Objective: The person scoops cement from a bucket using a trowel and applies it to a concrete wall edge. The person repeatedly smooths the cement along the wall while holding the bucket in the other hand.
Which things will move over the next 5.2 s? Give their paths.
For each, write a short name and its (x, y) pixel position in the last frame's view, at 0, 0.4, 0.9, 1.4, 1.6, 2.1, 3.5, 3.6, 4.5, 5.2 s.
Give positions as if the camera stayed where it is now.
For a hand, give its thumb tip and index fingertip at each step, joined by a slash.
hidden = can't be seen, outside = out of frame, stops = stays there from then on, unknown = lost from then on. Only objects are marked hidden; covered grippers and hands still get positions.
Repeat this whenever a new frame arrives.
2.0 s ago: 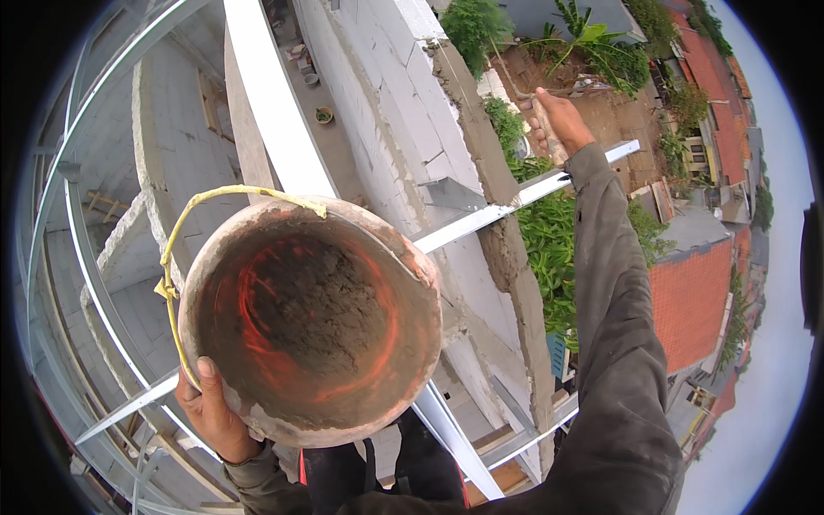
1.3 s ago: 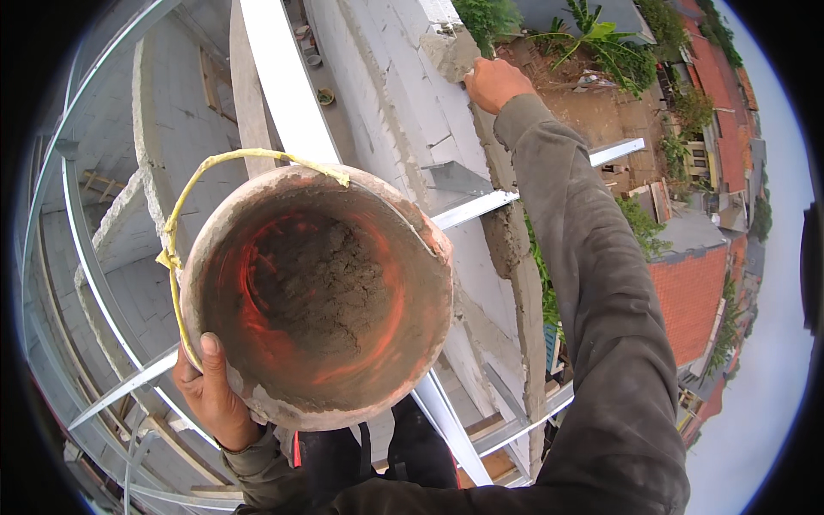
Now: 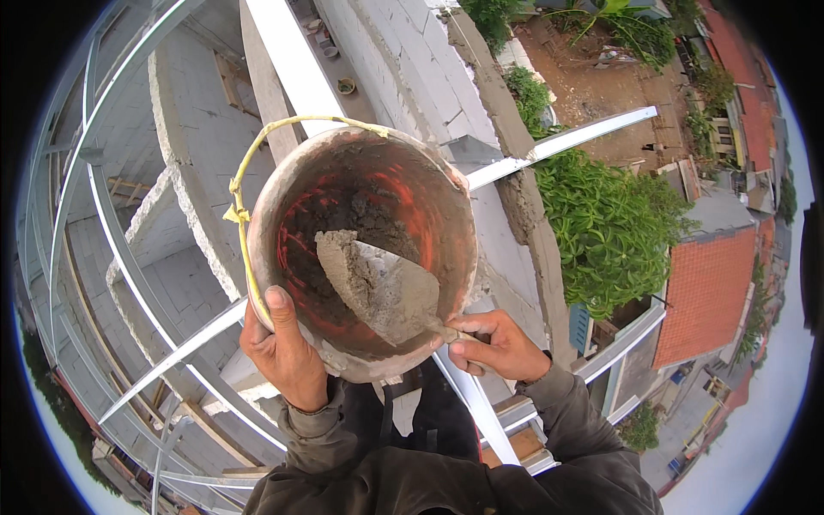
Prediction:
cement-stained orange bucket with yellow handle: (362, 254) (348, 251) (344, 249) (350, 249) (346, 252) (348, 252) (335, 248) (334, 249) (343, 253) (342, 254)
pointed metal trowel: (393, 296) (549, 64) (485, 43) (517, 123) (513, 75) (505, 83) (512, 117) (521, 143) (540, 140) (507, 112)
left hand: (268, 288)/(277, 260) (254, 294)/(261, 269) (245, 298)/(261, 279) (252, 302)/(266, 281) (248, 308)/(258, 287) (238, 306)/(251, 285) (242, 292)/(255, 273) (241, 292)/(254, 274) (233, 303)/(244, 287) (222, 303)/(237, 283)
right hand: (453, 348)/(436, 342) (540, 123)/(552, 110) (509, 59)/(511, 79) (536, 150)/(539, 164) (529, 106)/(532, 121) (524, 101)/(532, 118) (538, 135)/(553, 134) (548, 163)/(563, 158) (567, 153)/(568, 161) (514, 153)/(529, 149)

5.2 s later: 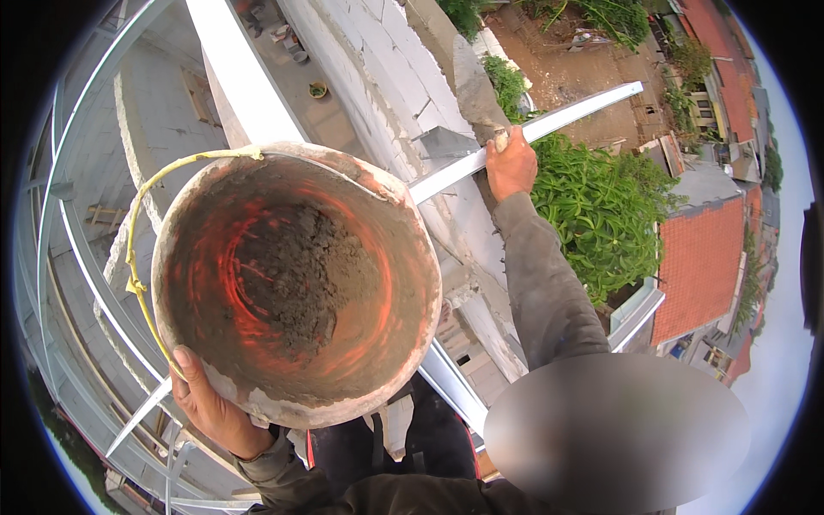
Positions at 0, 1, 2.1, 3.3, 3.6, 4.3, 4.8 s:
cement-stained orange bucket with yellow handle: (297, 285) (292, 286) (296, 283) (257, 283) (216, 274) (239, 301) (260, 367)
pointed metal trowel: (479, 98) (487, 108) (495, 82) (489, 375) (485, 392) (481, 398) (477, 391)
left hand: (174, 356)/(190, 330) (183, 347)/(199, 325) (187, 346)/(201, 323) (184, 336)/(186, 313) (173, 333)/(170, 309) (229, 370)/(230, 353) (236, 422)/(230, 404)
right hand: (491, 143)/(507, 136) (502, 138)/(514, 141) (518, 82)/(519, 105) (474, 387)/(490, 377) (477, 431)/(487, 420) (476, 431)/(481, 430) (472, 428)/(476, 425)

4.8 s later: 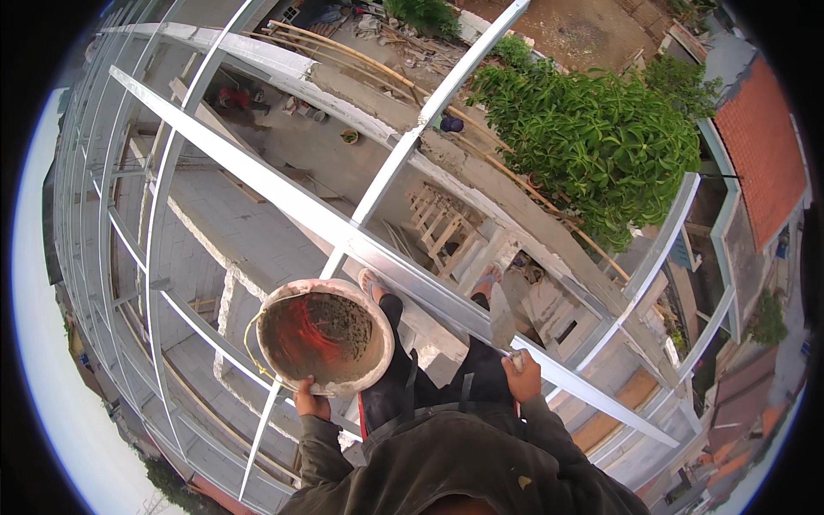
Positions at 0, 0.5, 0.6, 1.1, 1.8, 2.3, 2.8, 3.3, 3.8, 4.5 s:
cement-stained orange bucket with yellow handle: (324, 337) (363, 318) (368, 316) (338, 321) (343, 349) (345, 352) (327, 335) (426, 334) (438, 323) (382, 316)
pointed metal trowel: (503, 323) (528, 291) (532, 295) (497, 249) (475, 173) (511, 221) (503, 317) (485, 288) (511, 284) (604, 301)
left hand: (310, 378)/(307, 369) (336, 362)/(334, 354) (338, 357)/(338, 351) (335, 371)/(334, 363) (344, 400)/(346, 392) (341, 401)/(339, 395) (312, 384)/(308, 373) (380, 308)/(396, 285) (405, 286)/(417, 271) (331, 307)/(330, 298)
right hand: (507, 359)/(514, 357) (532, 332)/(537, 334) (527, 339)/(534, 339) (511, 292)/(521, 275) (492, 190)/(504, 183) (524, 247)/(540, 243) (503, 368)/(516, 360) (476, 363)/(498, 336) (491, 356)/(511, 335) (590, 312)/(580, 316)

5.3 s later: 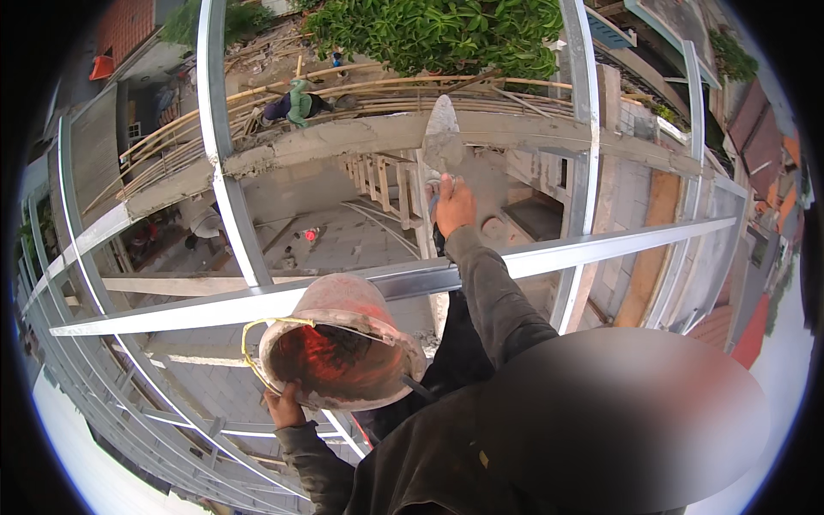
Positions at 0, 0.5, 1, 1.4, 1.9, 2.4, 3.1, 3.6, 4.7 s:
cement-stained orange bucket with yellow handle: (340, 348) (344, 346) (344, 347) (344, 347) (336, 352) (328, 354) (335, 348) (360, 324) (364, 340)
pointed metal trowel: (443, 142) (542, 142) (425, 102) (550, 135) (382, 166) (556, 150) (577, 150) (301, 276) (232, 328)
left hand: (294, 381)/(286, 371) (298, 382)/(291, 370) (296, 381)/(291, 371) (298, 380)/(292, 367) (290, 388)/(278, 372) (286, 392)/(274, 373) (288, 382)/(280, 367) (309, 352)/(301, 332) (338, 361)/(321, 347)
right hand: (444, 176)/(452, 179) (533, 166)/(534, 178) (439, 126)/(440, 110) (569, 167)/(569, 152) (408, 194)/(417, 183) (557, 178)/(547, 188) (580, 172)/(579, 180) (356, 332)/(363, 288) (274, 345)/(271, 322)

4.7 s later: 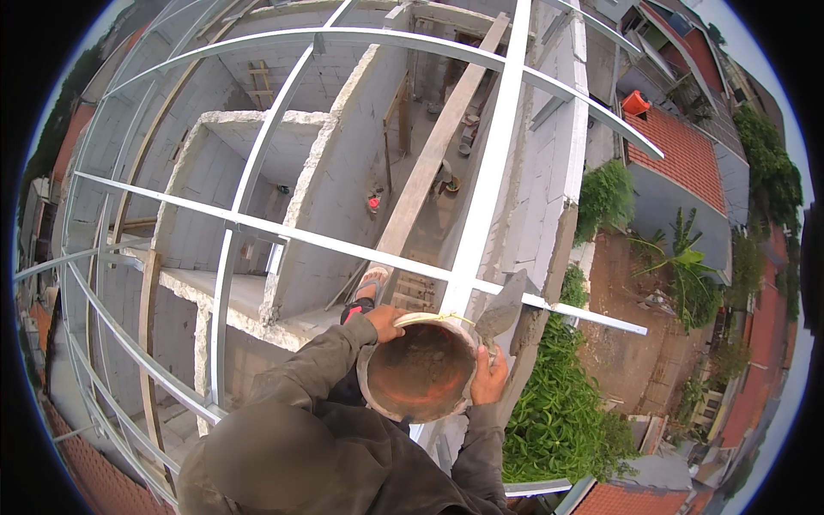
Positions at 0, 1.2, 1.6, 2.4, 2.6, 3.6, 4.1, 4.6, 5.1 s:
cement-stained orange bucket with yellow handle: (420, 368) (359, 212) (358, 216) (335, 216) (339, 205) (314, 97) (416, 114) (491, 82) (486, 81)
pointed metal trowel: (501, 312) (493, 278) (495, 272) (491, 280) (486, 284) (471, 271) (466, 275) (466, 277) (459, 277)
left hand: (403, 334)/(411, 317) (330, 224)/(321, 211) (330, 227)/(323, 215) (312, 226)/(301, 219) (306, 210)/(297, 200) (278, 111)/(273, 106) (377, 96)/(377, 88) (461, 56)/(463, 56) (459, 58)/(458, 56)
right hand: (484, 346)/(486, 339) (459, 279)/(484, 293) (459, 278)/(487, 295) (453, 284)/(477, 300) (446, 285)/(469, 302) (438, 277)/(461, 292) (432, 280)/(455, 298) (437, 277)/(454, 295) (431, 277)/(447, 296)

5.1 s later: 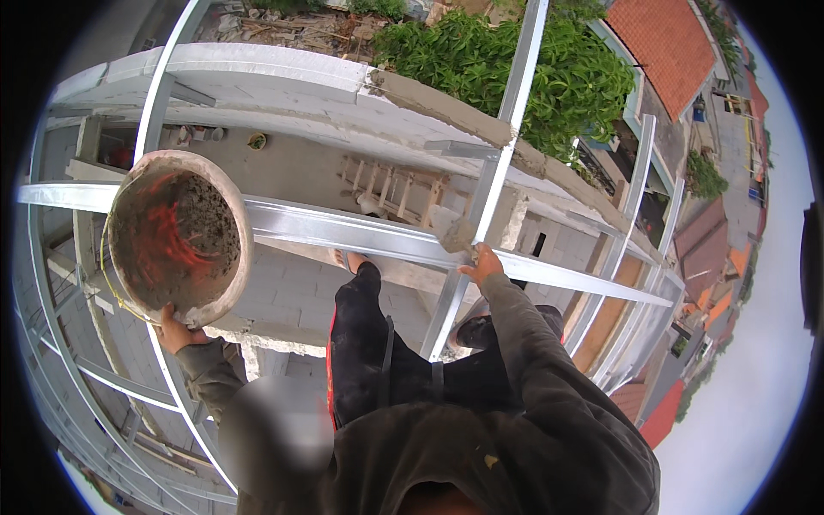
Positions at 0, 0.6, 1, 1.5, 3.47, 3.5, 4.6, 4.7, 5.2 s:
cement-stained orange bucket with yellow handle: (180, 238) (191, 219) (192, 211) (205, 222) (198, 237) (204, 230) (199, 232) (187, 241) (184, 246)
pointed metal trowel: (455, 232) (439, 196) (330, 199) (271, 256) (211, 192) (220, 187) (238, 216) (244, 238) (205, 242)
left hand: (171, 304)/(164, 297) (175, 287)/(160, 277) (173, 270)/(157, 263) (170, 253)/(149, 225) (149, 228)/(145, 211) (151, 220)/(149, 203) (150, 238)/(145, 220) (133, 253)/(133, 235) (130, 264)/(133, 246)
right hand: (459, 271)/(476, 249) (434, 226)/(454, 222) (328, 262)/(354, 237) (331, 338)/(339, 305) (232, 212)/(245, 203) (235, 201)/(246, 189) (257, 223)/(273, 203) (271, 238)/(289, 232) (243, 259)/(253, 244)

